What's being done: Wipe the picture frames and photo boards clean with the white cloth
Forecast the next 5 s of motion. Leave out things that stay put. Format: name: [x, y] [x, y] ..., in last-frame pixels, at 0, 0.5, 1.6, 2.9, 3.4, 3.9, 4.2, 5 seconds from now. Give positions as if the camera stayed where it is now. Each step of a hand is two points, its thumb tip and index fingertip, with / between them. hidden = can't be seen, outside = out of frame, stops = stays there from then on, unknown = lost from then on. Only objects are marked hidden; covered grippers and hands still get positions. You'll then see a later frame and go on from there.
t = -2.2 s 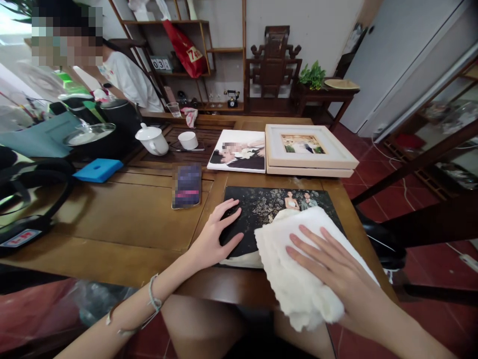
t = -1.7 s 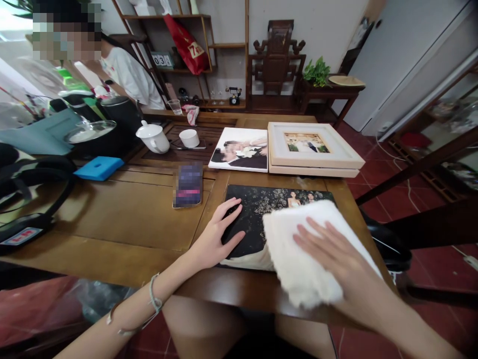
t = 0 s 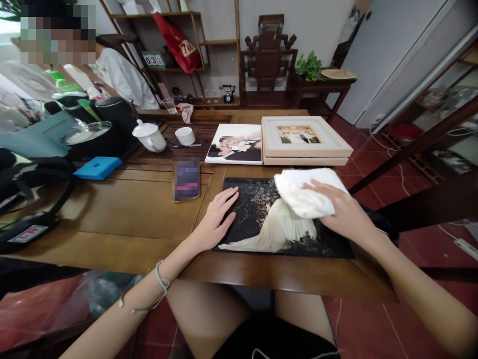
white cloth: [310, 192] [292, 243] [303, 202] [300, 191] [288, 203] [265, 255] [272, 193] [285, 209]
right hand: [324, 211]/[302, 187] [309, 266]/[279, 234] [309, 221]/[288, 195] [298, 212]/[284, 189] [284, 225]/[271, 199] [268, 284]/[245, 246] [265, 192]/[264, 180] [277, 237]/[262, 207]

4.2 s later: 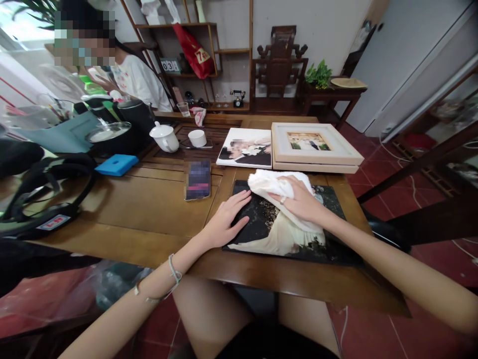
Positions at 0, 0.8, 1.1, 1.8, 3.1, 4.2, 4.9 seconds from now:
white cloth: [282, 195] [295, 213] [273, 247] [306, 202] [302, 213] [313, 213] [295, 232]
left hand: [249, 217]/[255, 197] [244, 208]/[253, 195] [242, 205]/[253, 196] [244, 209]/[254, 195] stops
right hand: [275, 194]/[274, 183] [285, 239]/[272, 209] [261, 275]/[252, 235] [313, 224]/[290, 197] [314, 237]/[285, 210] [315, 242]/[290, 210] [294, 265]/[271, 226]

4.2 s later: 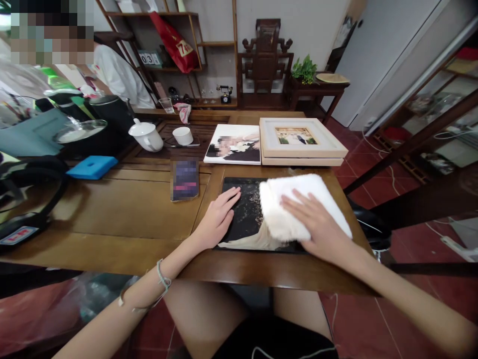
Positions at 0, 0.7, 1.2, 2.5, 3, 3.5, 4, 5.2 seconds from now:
white cloth: [302, 207] [285, 227] [289, 192] [288, 185] [266, 241] [278, 224] [295, 183] [293, 214]
right hand: [304, 235]/[279, 205] [285, 259]/[261, 223] [279, 210]/[272, 187] [276, 185]/[273, 173] [261, 273]/[243, 242] [270, 256]/[250, 217] [289, 201]/[273, 176] [305, 242]/[272, 213]

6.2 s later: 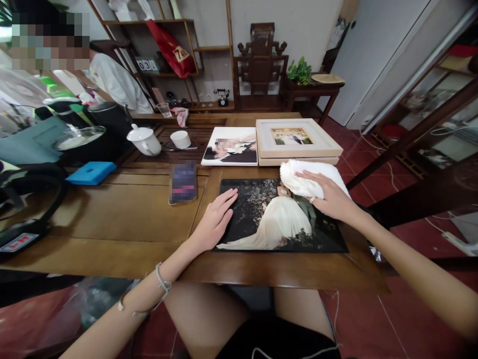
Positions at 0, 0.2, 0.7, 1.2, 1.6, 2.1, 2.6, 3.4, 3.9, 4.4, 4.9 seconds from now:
white cloth: [314, 181] [322, 216] [305, 198] [270, 242] [324, 203] [286, 185] [325, 252] [295, 256] [292, 214] [281, 205] [279, 191]
right hand: [312, 198]/[296, 176] [324, 244]/[294, 210] [304, 221]/[281, 191] [263, 275]/[243, 228] [313, 224]/[299, 192] [281, 202]/[266, 179] [331, 282]/[297, 241] [309, 287]/[269, 251] [286, 244]/[267, 207] [270, 229]/[259, 198] [275, 213]/[267, 192]

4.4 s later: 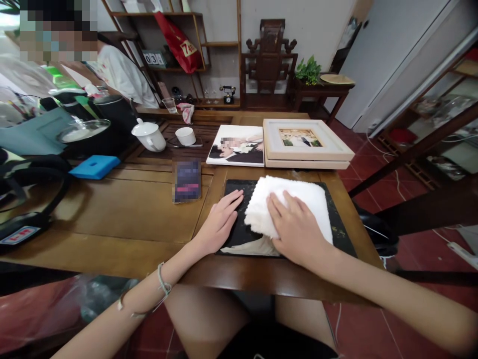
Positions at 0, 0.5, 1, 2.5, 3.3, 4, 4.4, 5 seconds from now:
white cloth: [289, 209] [287, 195] [253, 184] [283, 235] [293, 209] [287, 215] [325, 210] [314, 187]
right hand: [276, 233]/[266, 200] [282, 218]/[274, 195] [239, 185]/[241, 181] [293, 266]/[263, 237] [308, 233]/[277, 213] [300, 242]/[267, 217] [332, 239]/[303, 207] [312, 205]/[293, 181]

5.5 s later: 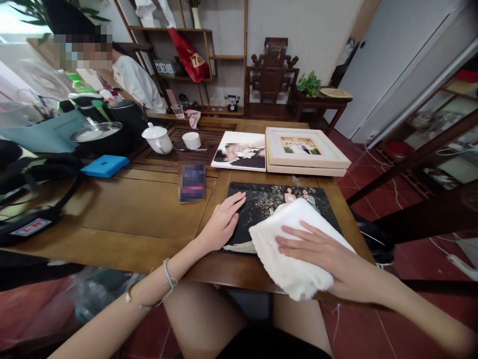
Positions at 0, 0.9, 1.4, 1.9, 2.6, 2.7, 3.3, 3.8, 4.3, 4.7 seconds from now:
white cloth: [297, 247] [306, 224] [276, 238] [296, 202] [288, 201] [279, 195] [288, 191] [270, 252] [285, 223] [290, 211]
right hand: [314, 273]/[281, 253] [327, 246]/[293, 226] [280, 272]/[251, 233] [283, 219]/[277, 193] [274, 202]/[272, 194] [264, 192]/[265, 192] [278, 193]/[275, 180] [267, 288]/[250, 249] [281, 253]/[264, 222] [293, 234]/[273, 205]

